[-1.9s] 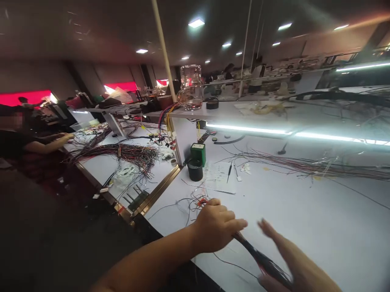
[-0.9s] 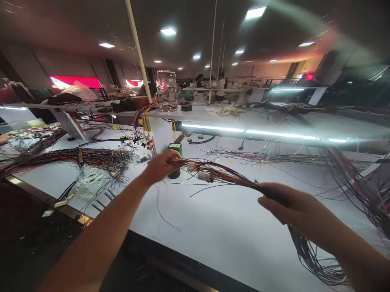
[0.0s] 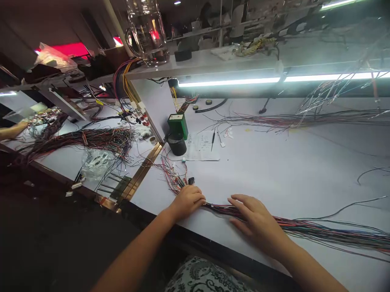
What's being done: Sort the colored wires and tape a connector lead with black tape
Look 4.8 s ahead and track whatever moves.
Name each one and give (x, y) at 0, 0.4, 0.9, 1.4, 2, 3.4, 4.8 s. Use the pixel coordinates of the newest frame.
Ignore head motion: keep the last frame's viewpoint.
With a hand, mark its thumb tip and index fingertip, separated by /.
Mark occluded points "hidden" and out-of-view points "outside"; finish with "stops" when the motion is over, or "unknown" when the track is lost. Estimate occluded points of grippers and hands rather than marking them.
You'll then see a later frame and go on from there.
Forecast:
multicolored wire harness bundle: (225, 210) (217, 209) (219, 216) (216, 216) (220, 215) (219, 216) (215, 202)
left hand: (206, 201)/(206, 202) (205, 205)/(207, 201) (203, 208)/(207, 209) (203, 212)/(208, 212) (207, 211)/(210, 208) (209, 212)/(211, 209) (205, 197)/(206, 182)
right hand: (233, 218)/(228, 201) (223, 206)/(221, 209) (224, 218)/(225, 221) (220, 215)/(217, 210) (224, 215)/(222, 211) (223, 215)/(221, 213) unknown

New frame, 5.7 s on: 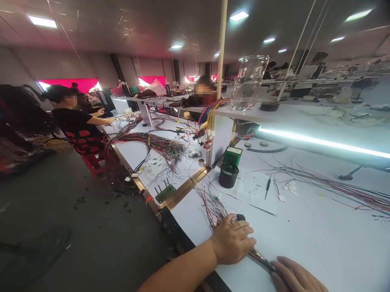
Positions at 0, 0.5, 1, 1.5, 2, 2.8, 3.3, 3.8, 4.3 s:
multicolored wire harness bundle: (264, 262) (271, 263) (201, 189) stops
black double-ended pick tool: (268, 185) (268, 185) (268, 183) (271, 184) (266, 179) (198, 167) (199, 171) stops
small black connector with red and black leads: hidden hidden hidden (192, 147) (184, 166) (189, 164) (192, 167) stops
left hand: (253, 249)/(256, 245) (202, 236)/(208, 230) (193, 158)/(190, 153) (197, 147)/(197, 147) (186, 163)/(187, 163) (189, 164)/(192, 164) (191, 167)/(194, 165) (195, 166)/(195, 164) (195, 170)/(196, 165)

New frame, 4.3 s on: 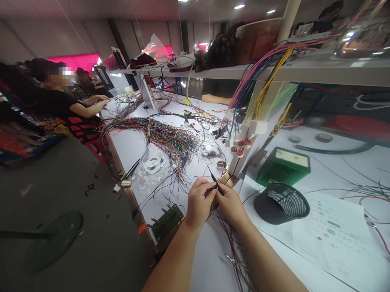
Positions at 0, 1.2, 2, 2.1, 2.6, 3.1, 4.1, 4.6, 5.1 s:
black double-ended pick tool: (218, 186) (216, 182) (216, 181) (215, 181) (217, 181) (267, 193) (255, 229) (255, 223) (253, 209)
small black connector with red and black leads: (211, 188) (213, 188) (213, 187) (213, 188) (213, 187) (214, 189) (216, 189) (217, 191) (220, 195)
left hand: (215, 190)/(218, 184) (217, 189)/(221, 183) (215, 188)/(219, 183) (215, 188)/(219, 183) (215, 188)/(219, 184) (217, 190)/(220, 188) (216, 191)/(222, 190) (217, 192)/(221, 189) (221, 195)/(224, 194)
right hand: (212, 188)/(210, 192) (214, 190)/(211, 194) (214, 190)/(209, 191) (214, 190)/(210, 192) (214, 188)/(212, 184) (245, 188)/(232, 183) (236, 212)/(226, 208) (234, 208)/(225, 203) (232, 201)/(226, 201)

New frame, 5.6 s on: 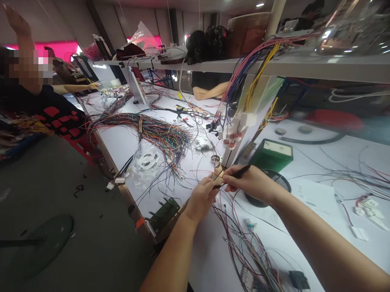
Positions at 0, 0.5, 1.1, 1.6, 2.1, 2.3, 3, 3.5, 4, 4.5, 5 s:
black double-ended pick tool: (240, 172) (237, 160) (238, 168) (235, 162) (242, 172) (247, 162) (268, 151) (263, 166) (263, 164) (259, 168) (266, 179)
small black connector with red and black leads: (216, 187) (216, 185) (212, 182) (223, 193) (217, 184) (218, 183) (217, 182) (218, 184) (219, 188) stops
left hand: (218, 190)/(223, 186) (219, 189)/(221, 186) (216, 185)/(219, 183) (227, 197)/(229, 191) (220, 187)/(220, 189) (220, 188)/(219, 192) (218, 187)/(217, 191) (219, 190)/(219, 193) (221, 192)/(223, 192) stops
right hand: (224, 178)/(223, 182) (221, 169)/(224, 174) (221, 175)/(221, 177) (220, 173)/(228, 179) (225, 177)/(225, 180) (227, 167)/(230, 172) (241, 155)/(246, 154) (243, 174)/(247, 173) (243, 173)/(248, 173) (239, 179)/(243, 180) (238, 185)/(244, 186)

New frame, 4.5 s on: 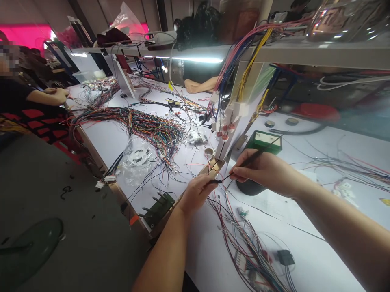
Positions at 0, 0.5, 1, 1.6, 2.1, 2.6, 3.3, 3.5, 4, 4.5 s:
black double-ended pick tool: (252, 158) (258, 168) (259, 198) (254, 186) (252, 162) (254, 159) (314, 122) (262, 169) (229, 189) (286, 198)
small black connector with red and black leads: (213, 182) (213, 181) (210, 179) (213, 180) (224, 187) (227, 190) (207, 174) (215, 176) (217, 184) (220, 190)
left hand: (216, 185)/(219, 182) (213, 184)/(216, 182) (212, 181)/(212, 187) (214, 182)/(213, 188) (223, 192)/(219, 198) (227, 196)/(219, 202) (213, 181)/(209, 191) (215, 182)/(219, 183) (219, 187)/(224, 187) (225, 194)/(228, 190)
right hand: (232, 169)/(236, 170) (232, 176)/(237, 176) (232, 189)/(231, 192) (230, 183)/(233, 187) (235, 170)/(244, 171) (236, 171)/(246, 171) (256, 147)/(267, 153) (246, 175)/(239, 168) (221, 186)/(216, 185) (265, 202)/(247, 192)

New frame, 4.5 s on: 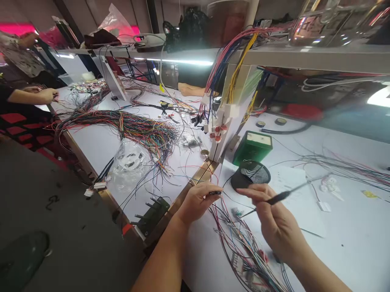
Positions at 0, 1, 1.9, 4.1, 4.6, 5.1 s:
black double-ended pick tool: (278, 198) (273, 220) (263, 224) (205, 178) (206, 179) (211, 176)
small black connector with red and black leads: (214, 193) (217, 195) (218, 195) (196, 175) (196, 180) (200, 178)
left hand: (220, 197)/(223, 192) (221, 197)/(225, 194) (224, 196)/(227, 198) (197, 174)/(199, 175) (195, 172)/(198, 180) (200, 177)/(202, 176)
right hand: (259, 203)/(241, 193) (241, 207)/(234, 204) (242, 209)/(230, 207) (201, 181)/(200, 187) (200, 185)/(203, 192) (204, 182)/(204, 190)

